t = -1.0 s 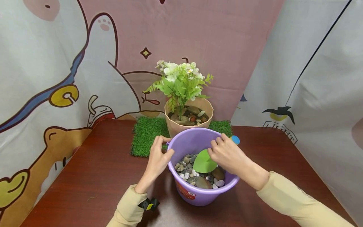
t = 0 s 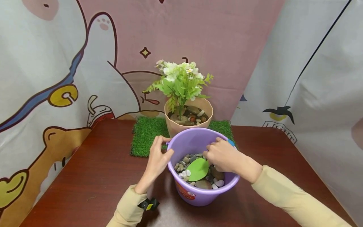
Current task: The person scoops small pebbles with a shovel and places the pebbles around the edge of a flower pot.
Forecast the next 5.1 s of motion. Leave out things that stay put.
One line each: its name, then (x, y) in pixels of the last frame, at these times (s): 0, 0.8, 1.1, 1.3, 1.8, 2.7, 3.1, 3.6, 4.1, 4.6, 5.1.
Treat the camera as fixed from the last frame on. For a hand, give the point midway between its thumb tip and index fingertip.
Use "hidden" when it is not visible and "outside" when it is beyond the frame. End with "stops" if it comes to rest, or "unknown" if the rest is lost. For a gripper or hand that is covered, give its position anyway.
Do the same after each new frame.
green toy shovel with yellow and blue handle: (202, 166) (200, 166) (199, 167) (199, 167) (200, 166) (203, 160) (205, 160) (207, 160) (210, 154) (214, 137) (219, 123)
scoopful of small white and brown pebbles: (185, 175) (184, 172) (183, 172) (183, 172) (183, 170) (183, 167) (185, 169) (185, 168) (187, 158) (192, 136) (200, 120)
right hand: (215, 161) (212, 161) (211, 163) (211, 163) (211, 161) (214, 156) (216, 155) (219, 155) (222, 150) (228, 136) (234, 122)

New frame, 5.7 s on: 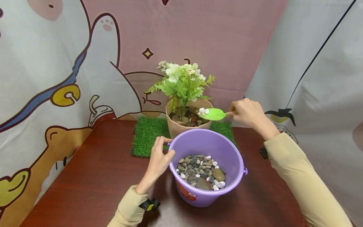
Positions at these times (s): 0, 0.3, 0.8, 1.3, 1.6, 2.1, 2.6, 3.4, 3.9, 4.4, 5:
green toy shovel with yellow and blue handle: (221, 114) (218, 112) (212, 111) (212, 110) (212, 107) (216, 107) (216, 122) (214, 154) (211, 158) stops
scoopful of small white and brown pebbles: (202, 112) (201, 110) (197, 111) (200, 112) (195, 116) (195, 116) hidden hidden hidden hidden hidden
right hand: (233, 114) (232, 112) (225, 109) (225, 107) (226, 103) (232, 104) (239, 120) (225, 144) (220, 148) stops

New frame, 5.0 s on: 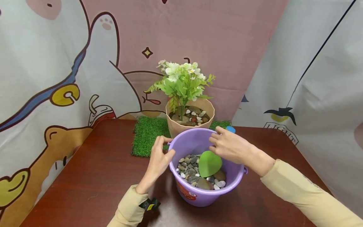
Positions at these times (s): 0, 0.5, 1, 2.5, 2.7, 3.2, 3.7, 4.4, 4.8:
green toy shovel with yellow and blue handle: (212, 160) (213, 160) (213, 167) (215, 151) (218, 144) (223, 131) (224, 116) (219, 109) (221, 112)
large flat brown stone with a white pebble: (204, 184) (204, 184) (205, 185) (200, 157) (202, 149) (207, 132) (208, 116) (193, 123) (193, 123)
right hand: (220, 148) (220, 148) (220, 156) (225, 145) (230, 140) (236, 128) (236, 114) (235, 105) (239, 109)

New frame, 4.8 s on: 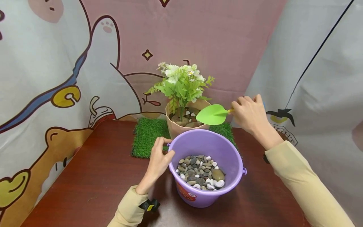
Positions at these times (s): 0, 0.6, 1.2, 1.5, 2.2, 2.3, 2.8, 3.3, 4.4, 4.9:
green toy shovel with yellow and blue handle: (220, 113) (216, 125) (207, 151) (201, 159) (200, 162) stops
beige flower pot with white flowers: (189, 116) (189, 116) (189, 116) (189, 116) (189, 116) (189, 116) (189, 116) (189, 116) (165, 113) (157, 119)
left hand: (177, 147) (177, 147) (177, 147) (177, 147) (177, 147) (176, 146) (175, 118) (177, 123) (151, 116) (143, 120)
right hand: (237, 110) (233, 122) (222, 145) (214, 155) (209, 155) (209, 147) (215, 122) (215, 121) (194, 113) (181, 123)

